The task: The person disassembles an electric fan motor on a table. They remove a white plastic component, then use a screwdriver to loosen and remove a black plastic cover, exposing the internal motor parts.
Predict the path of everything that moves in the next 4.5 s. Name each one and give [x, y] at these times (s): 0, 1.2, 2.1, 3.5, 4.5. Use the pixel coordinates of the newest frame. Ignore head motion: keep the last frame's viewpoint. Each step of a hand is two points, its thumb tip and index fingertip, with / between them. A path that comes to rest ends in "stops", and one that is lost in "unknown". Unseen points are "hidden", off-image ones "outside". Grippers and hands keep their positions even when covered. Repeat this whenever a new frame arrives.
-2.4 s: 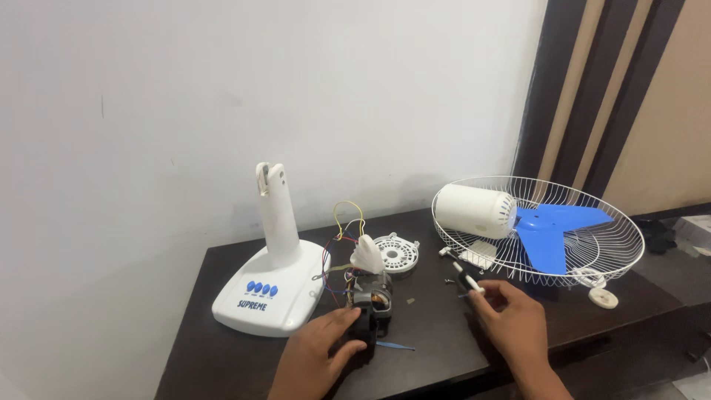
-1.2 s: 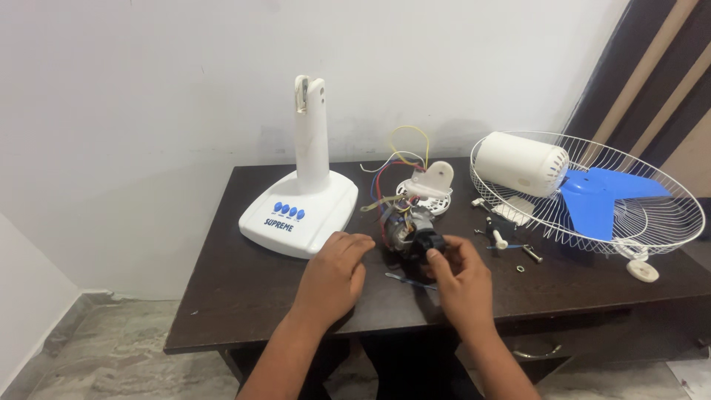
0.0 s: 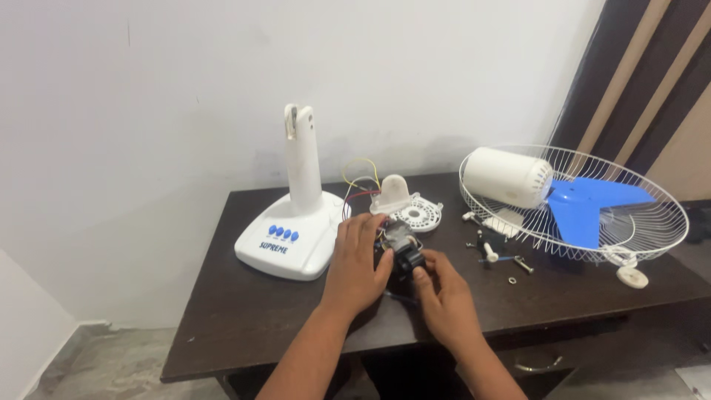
metal fan motor with wires and white bracket: [398, 244] [405, 236] [407, 243] [396, 240] [350, 219]
left hand: [391, 254]/[383, 216] [365, 238]/[363, 227] [374, 258]/[372, 227] [402, 296]/[372, 205] [389, 240]/[336, 198]
right hand: [416, 269]/[419, 254] [417, 278]/[410, 255] [399, 263]/[435, 264] [391, 275]/[421, 250] [417, 255]/[416, 234]

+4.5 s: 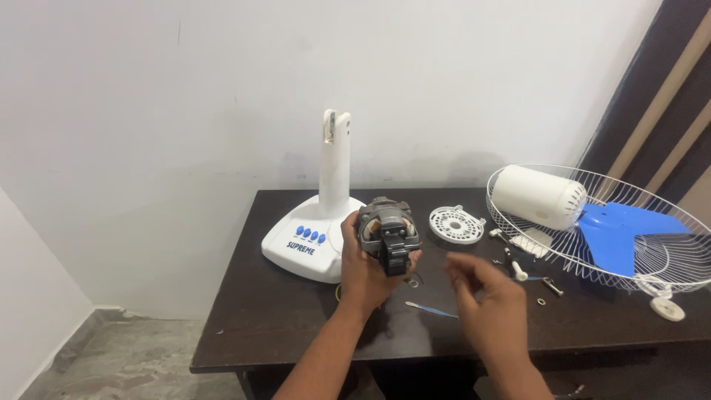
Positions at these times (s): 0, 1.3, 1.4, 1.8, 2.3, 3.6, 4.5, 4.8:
metal fan motor with wires and white bracket: [387, 231] [412, 256] [423, 266] [437, 295] [421, 306] [399, 302] stops
thin blue screwdriver: [431, 310] [478, 350] [485, 347] [492, 329] [465, 351] [432, 345] stops
left hand: [423, 255]/[375, 209] [439, 287]/[390, 230] [447, 298]/[402, 235] [450, 327]/[422, 259] [422, 334]/[414, 266] [403, 325]/[392, 265] stops
right hand: [451, 272]/[450, 252] [488, 371]/[487, 353] [498, 366]/[499, 357] [515, 353]/[501, 345] [484, 374]/[464, 356] [446, 369]/[430, 355] [447, 365]/[430, 353] [441, 364]/[427, 356]

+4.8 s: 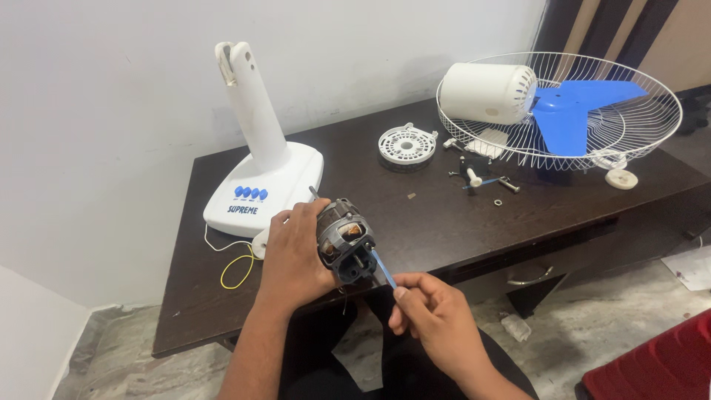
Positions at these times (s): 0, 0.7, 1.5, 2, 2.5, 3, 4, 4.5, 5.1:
thin blue screwdriver: [384, 270] [381, 268] [380, 278] [381, 257] [393, 262] [388, 257] [378, 249] [377, 246] [378, 239]
left hand: [353, 264]/[326, 203] [353, 265]/[320, 204] [352, 268]/[327, 197] [373, 291]/[327, 202] [366, 287]/[325, 206] stops
right hand: [400, 289]/[388, 284] [388, 278]/[391, 274] [392, 259]/[395, 257] [386, 266]/[389, 258] [392, 257]/[397, 264] [387, 261]/[389, 252] [387, 258]/[385, 249] [385, 260]/[384, 248] [386, 253]/[383, 229]

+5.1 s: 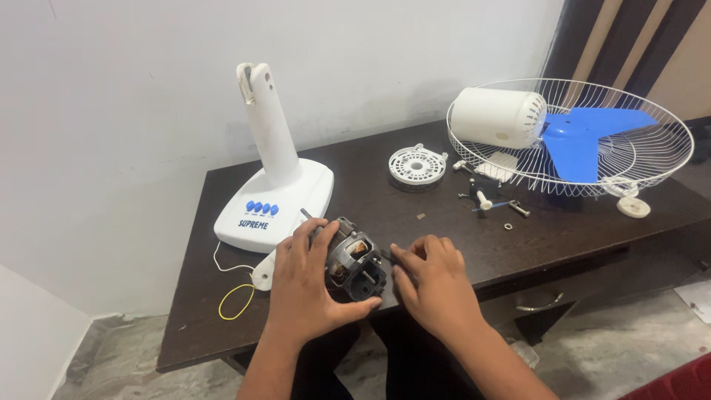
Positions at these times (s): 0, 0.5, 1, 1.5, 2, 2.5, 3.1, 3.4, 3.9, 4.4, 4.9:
thin blue screwdriver: [389, 258] hidden hidden hidden hidden [402, 267] stops
right hand: [396, 272]/[394, 247] [385, 263]/[385, 275] [382, 260]/[385, 274] [383, 260]/[387, 277] [384, 262]/[389, 272] [469, 230]/[474, 234] [499, 277]/[506, 259] outside outside outside/[382, 386] outside

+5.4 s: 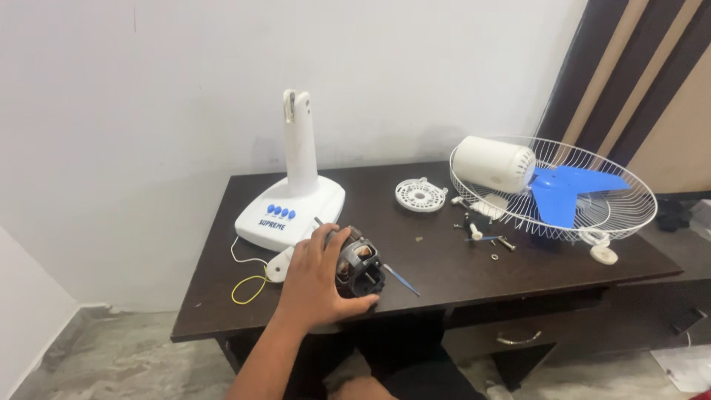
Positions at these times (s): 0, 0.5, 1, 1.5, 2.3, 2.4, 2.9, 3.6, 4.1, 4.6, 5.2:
thin blue screwdriver: [401, 280] [401, 280] [401, 280] [407, 307] [395, 299] [395, 299] [392, 298] [392, 296] stops
left hand: [372, 300]/[347, 230] [372, 300]/[347, 230] [373, 303]/[350, 229] [370, 310]/[352, 234] stops
right hand: [345, 385]/[341, 380] [373, 379]/[368, 375] [431, 339]/[424, 327] [424, 312]/[423, 304] [413, 313]/[399, 318] [413, 312]/[399, 317] [403, 317]/[403, 316] [400, 310]/[404, 313] [403, 305]/[401, 294] [410, 301]/[404, 282] [402, 310]/[401, 293]

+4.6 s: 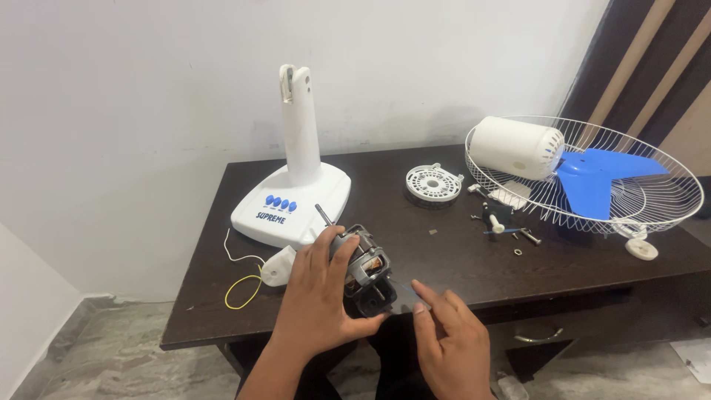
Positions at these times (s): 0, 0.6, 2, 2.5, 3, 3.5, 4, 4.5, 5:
thin blue screwdriver: [410, 293] [404, 295] [401, 293] [399, 291] [396, 291] [398, 298] [395, 292] stops
right hand: [422, 304]/[415, 283] [413, 314]/[412, 295] [411, 292]/[399, 276] [411, 298]/[400, 297] [405, 300]/[402, 302] [416, 315]/[398, 296] [407, 309]/[404, 309] [406, 298]/[409, 295] [414, 313]/[409, 295]

